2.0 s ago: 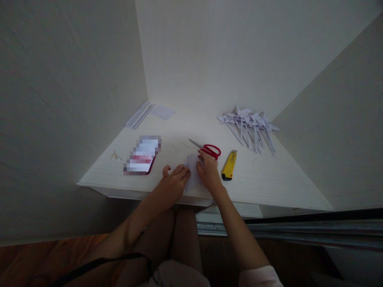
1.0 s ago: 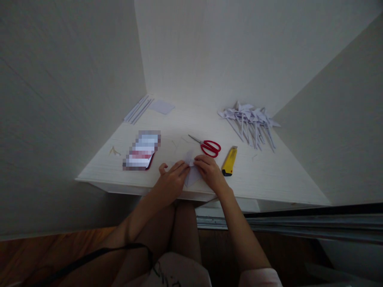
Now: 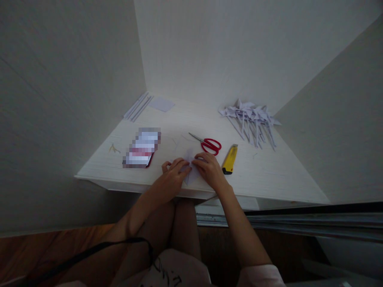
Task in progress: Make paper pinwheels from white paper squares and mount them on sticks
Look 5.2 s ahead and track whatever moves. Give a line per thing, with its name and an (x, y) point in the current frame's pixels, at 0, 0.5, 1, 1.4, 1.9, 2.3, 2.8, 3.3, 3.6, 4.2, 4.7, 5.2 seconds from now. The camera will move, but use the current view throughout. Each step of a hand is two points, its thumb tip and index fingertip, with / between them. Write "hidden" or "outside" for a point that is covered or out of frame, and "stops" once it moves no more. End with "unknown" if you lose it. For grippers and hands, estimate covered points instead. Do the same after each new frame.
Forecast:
white paper pinwheel head: (191, 164) (190, 164) (193, 160) (194, 160) (195, 157) (193, 157) stops
left hand: (180, 175)/(191, 170) (181, 175)/(191, 167) (191, 170)/(194, 163) (192, 166)/(195, 163) (190, 168)/(196, 165) (198, 173)/(197, 164) (196, 172)/(196, 165) (193, 171)/(195, 165) (188, 172)/(194, 169) (189, 174)/(196, 168) (188, 172)/(196, 166) (184, 162)/(191, 161)
right hand: (196, 165)/(191, 163) (199, 166)/(191, 164) (200, 160)/(190, 159) (203, 158)/(190, 157) (205, 157)/(191, 157) (208, 150)/(203, 144) (195, 150)/(196, 146) (197, 150)/(195, 150) (197, 156)/(192, 156) (197, 158)/(191, 158) (196, 159)/(191, 158) (201, 159)/(192, 160)

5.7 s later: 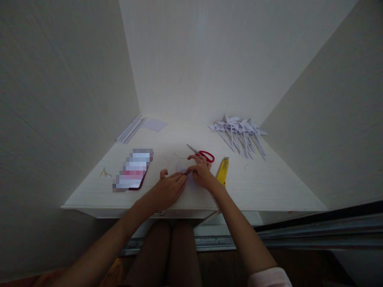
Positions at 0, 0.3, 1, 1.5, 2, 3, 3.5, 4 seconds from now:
right hand: (196, 172)/(185, 175) (198, 173)/(187, 173) (194, 176)/(200, 172) (194, 175)/(198, 171) (191, 177)/(187, 175) (191, 179)/(185, 177) stops

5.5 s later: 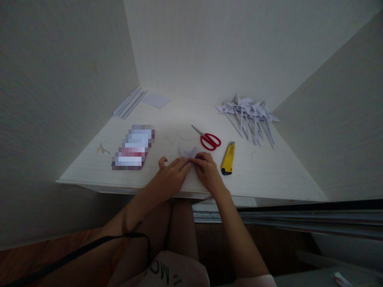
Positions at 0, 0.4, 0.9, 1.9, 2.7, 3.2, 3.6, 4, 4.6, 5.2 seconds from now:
right hand: (196, 163)/(188, 160) (196, 155)/(190, 149) (191, 150)/(186, 149) (191, 158)/(189, 160) (198, 164)/(188, 159) (199, 165)/(190, 158) (200, 166)/(191, 161) (199, 165)/(192, 162) (198, 163)/(190, 158) (198, 163)/(189, 159)

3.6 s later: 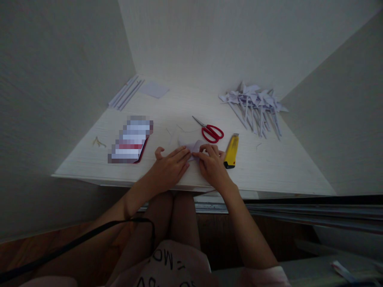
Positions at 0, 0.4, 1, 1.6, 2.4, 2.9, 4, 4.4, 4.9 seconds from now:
yellow utility knife: (231, 151) (231, 151) (231, 151) (231, 151) (249, 146) (265, 129) (223, 143) (221, 145) (221, 148)
right hand: (201, 159)/(192, 155) (200, 159)/(193, 155) (199, 157)/(191, 151) (199, 156)/(190, 152) (244, 135)/(239, 126) (249, 116)/(237, 126) (203, 148)/(196, 142) (201, 149)/(196, 143) (202, 152)/(196, 144)

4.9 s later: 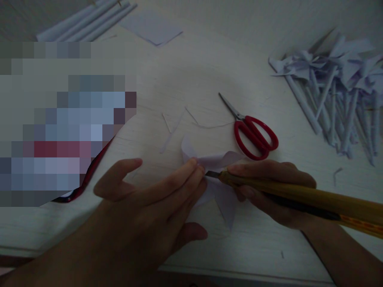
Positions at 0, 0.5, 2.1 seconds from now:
yellow utility knife: (299, 199) (298, 199) (292, 200)
right hand: (237, 190)/(227, 175) (238, 193)/(227, 178) (237, 198)/(223, 178)

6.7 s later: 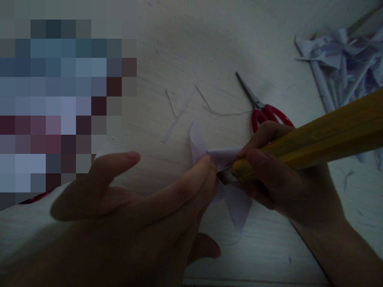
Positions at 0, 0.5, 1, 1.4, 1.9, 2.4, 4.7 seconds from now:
yellow utility knife: (308, 144) (309, 141) (316, 158) (320, 169) (316, 177) (313, 185) (307, 190)
right hand: (241, 147)/(253, 157) (241, 147)/(258, 159) (233, 187)/(259, 170) (258, 177)/(259, 164) unknown

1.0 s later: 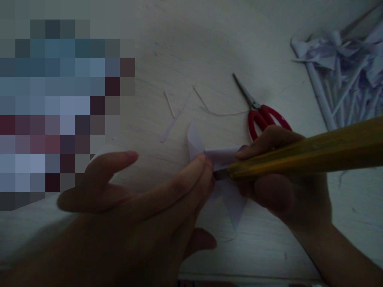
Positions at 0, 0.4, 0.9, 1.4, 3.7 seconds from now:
yellow utility knife: (305, 155) (310, 166) (306, 174) (303, 181) (298, 186)
left hand: (191, 224)/(209, 190) (189, 229)/(211, 196) (185, 229)/(211, 208) (188, 225)/(210, 194) (188, 240)/(211, 196)
right hand: (228, 184)/(254, 168) (252, 174)/(254, 163) unknown

